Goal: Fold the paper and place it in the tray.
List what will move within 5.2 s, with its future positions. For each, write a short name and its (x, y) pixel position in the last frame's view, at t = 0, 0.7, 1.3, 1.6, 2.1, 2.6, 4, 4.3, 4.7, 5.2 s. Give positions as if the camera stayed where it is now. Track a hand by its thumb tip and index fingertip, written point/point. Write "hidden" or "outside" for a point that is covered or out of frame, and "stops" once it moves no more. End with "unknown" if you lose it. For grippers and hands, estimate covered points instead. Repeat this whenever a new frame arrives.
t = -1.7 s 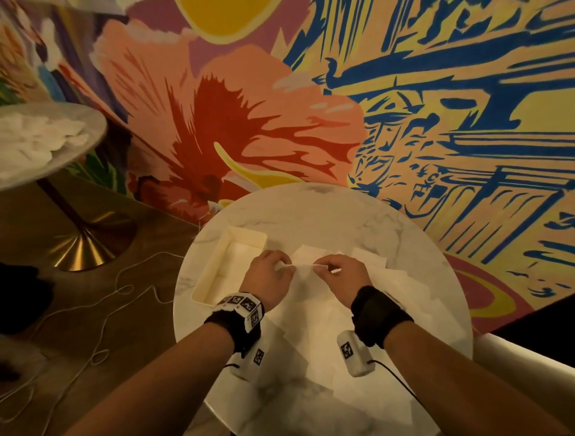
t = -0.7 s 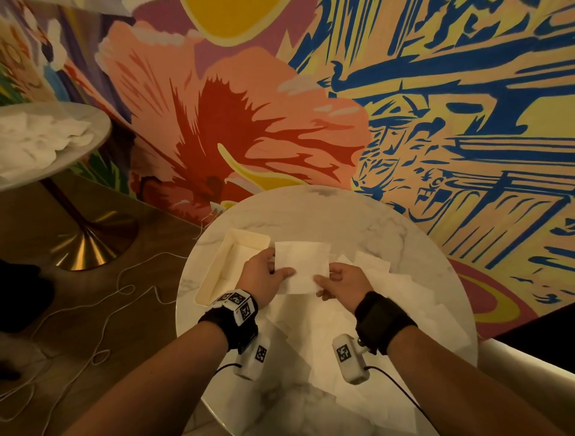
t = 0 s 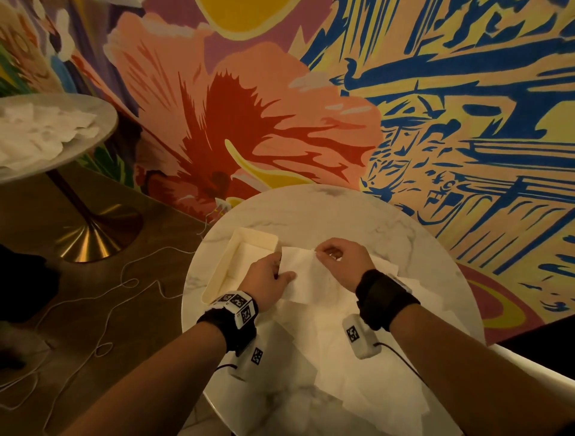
white paper sheet: (301, 274) (243, 260) (236, 287) (235, 291) (239, 287) stops
white paper sheet: hidden hidden hidden hidden hidden hidden (342, 277) (327, 275) (321, 288) (322, 266)
left hand: (295, 271)/(291, 268) (208, 272)/(214, 274) (200, 289)/(206, 280) (200, 288)/(207, 278) (200, 269)/(205, 263) (300, 272)/(306, 271) (325, 270)/(327, 271) (323, 273)/(320, 265) (306, 261)/(307, 262) (312, 268)/(309, 255)
right hand: (318, 253)/(317, 252) (265, 242)/(263, 244) (248, 271)/(250, 275) (248, 277)/(249, 282) (251, 262)/(248, 262) (365, 278)/(365, 279) (356, 278)/(355, 279) (334, 275)/(332, 274) (337, 269)/(335, 268) (315, 280)/(323, 261)

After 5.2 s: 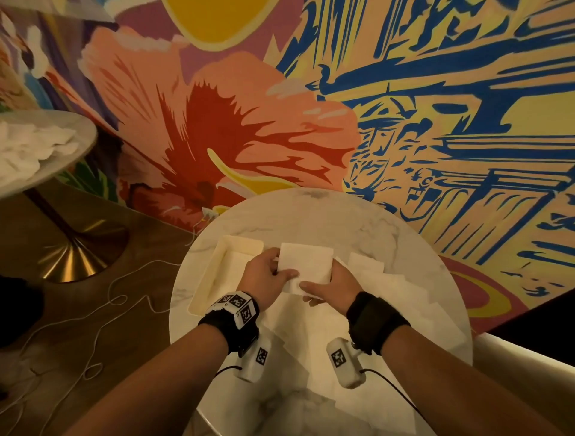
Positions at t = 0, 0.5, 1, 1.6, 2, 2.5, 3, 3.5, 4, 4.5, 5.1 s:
white paper sheet: (305, 268) (285, 274) (244, 252) (237, 267) stops
white paper sheet: hidden hidden hidden hidden hidden hidden hidden (371, 348) (367, 328) (343, 295) (313, 284)
left hand: (296, 271)/(293, 258) (276, 274)/(272, 259) (205, 275)/(205, 266) (199, 294)/(200, 280) (200, 294)/(199, 278) (206, 282)/(203, 265) (302, 306)/(303, 303) (365, 343)/(355, 323) (353, 311)/(346, 310) (329, 288)/(325, 280) (311, 281)/(308, 278)
right hand: (300, 283)/(307, 263) (305, 253)/(306, 244) (262, 235)/(260, 237) (246, 248)/(243, 250) (242, 251)/(243, 252) (259, 236)/(259, 238) (360, 294)/(362, 298) (388, 349)/(389, 348) (390, 335)/(390, 335) (358, 300)/(356, 294) (318, 284)/(317, 283)

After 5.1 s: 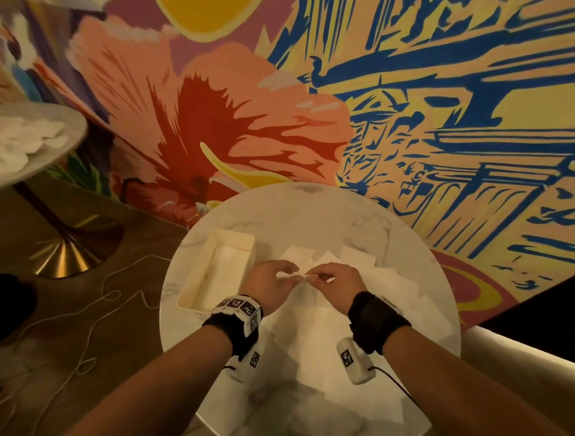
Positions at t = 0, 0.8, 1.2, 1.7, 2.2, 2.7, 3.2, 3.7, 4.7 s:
white paper sheet: (302, 277) (294, 267) (277, 265) (257, 266) (213, 257) (207, 291) (213, 293) stops
left hand: (299, 274)/(298, 271) (288, 273)/(284, 259) (271, 265)/(265, 252) (252, 267)/(248, 260) (188, 277)/(188, 270) (178, 288)/(184, 280) (179, 288)/(185, 280) (179, 288)/(185, 280) (326, 324)/(324, 311)
right hand: (307, 277)/(306, 276) (291, 271)/(301, 257) (300, 265)/(302, 264) (283, 251)/(285, 242) (238, 244)/(236, 247) (228, 275)/(230, 279) (229, 282)/(231, 286) (228, 278)/(229, 275) (369, 325)/(370, 324)

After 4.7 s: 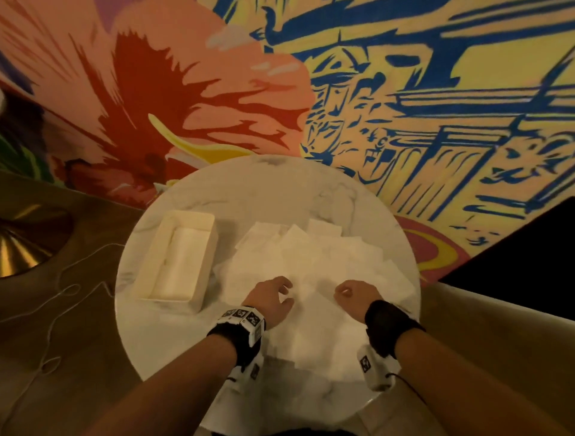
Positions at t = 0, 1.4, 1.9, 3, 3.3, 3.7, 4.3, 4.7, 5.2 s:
white paper sheet: (310, 306) (268, 254) (261, 251) (219, 246) (189, 245) (179, 230) (187, 246) stops
left hand: (293, 298)/(291, 285) (273, 250)/(271, 251) (253, 250)/(248, 238) (207, 255)/(201, 237) (181, 255)/(178, 238) (139, 263)/(140, 248) (140, 265)/(141, 249) (142, 265)/(143, 249) (213, 251)/(217, 245)
right hand: (335, 294)/(337, 293) (271, 254)/(270, 254) (278, 235)/(276, 235) (245, 232)/(247, 224) (206, 223)/(205, 224) (192, 212)/(192, 214) (194, 225)/(197, 227) (194, 224)/(196, 218) (273, 228)/(273, 234)

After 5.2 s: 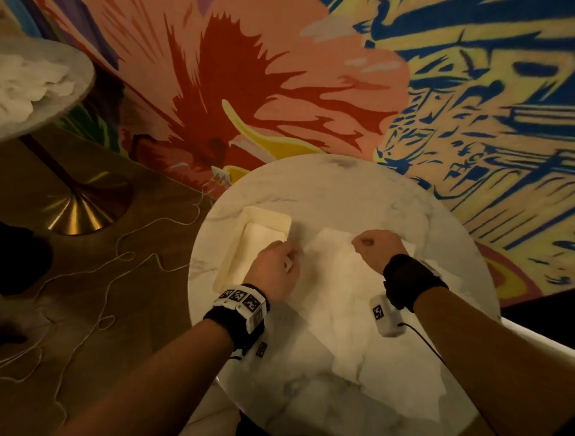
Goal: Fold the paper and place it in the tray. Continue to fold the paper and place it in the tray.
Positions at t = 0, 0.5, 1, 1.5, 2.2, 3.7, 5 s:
white paper sheet: hidden (396, 334) (404, 328) (384, 301) (364, 285) (259, 244) (254, 276)
left hand: (298, 260)/(301, 254) (387, 329)/(379, 312) (389, 308)/(391, 297) (362, 273)/(365, 276) (349, 256)/(349, 257) (226, 266)/(226, 252) (223, 269)/(224, 245)
right hand: (355, 242)/(354, 249) (419, 327)/(421, 326) (421, 316)/(418, 314) (401, 287)/(402, 287) (384, 264)/(385, 266) (280, 229)/(279, 228) (288, 229)/(286, 224)

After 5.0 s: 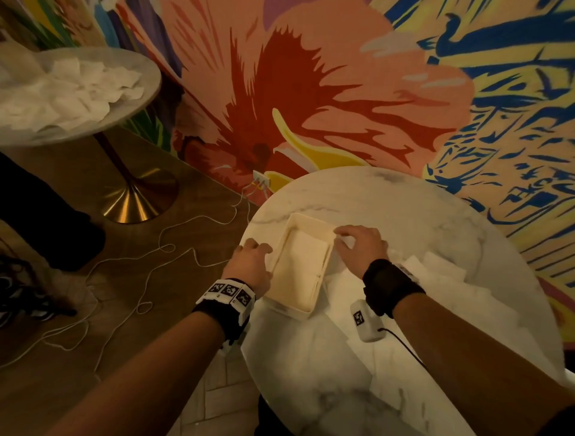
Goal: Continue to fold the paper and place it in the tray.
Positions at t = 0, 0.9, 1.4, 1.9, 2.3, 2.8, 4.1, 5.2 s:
white paper sheet: hidden (428, 352) (439, 339) (431, 318) (405, 297) (392, 295) (376, 272) (303, 251)
left hand: (270, 271)/(271, 248) (413, 343)/(406, 315) (419, 320)/(418, 303) (407, 305)/(420, 292) (387, 290)/(387, 284) (395, 293)/(389, 287) (364, 271)/(361, 259) (271, 259)/(272, 256)
right hand: (336, 240)/(333, 234) (458, 355)/(451, 347) (461, 353)/(455, 344) (444, 308)/(444, 298) (418, 297)/(416, 292) (397, 293)/(393, 292) (400, 279)/(398, 271) (320, 233)/(318, 236)

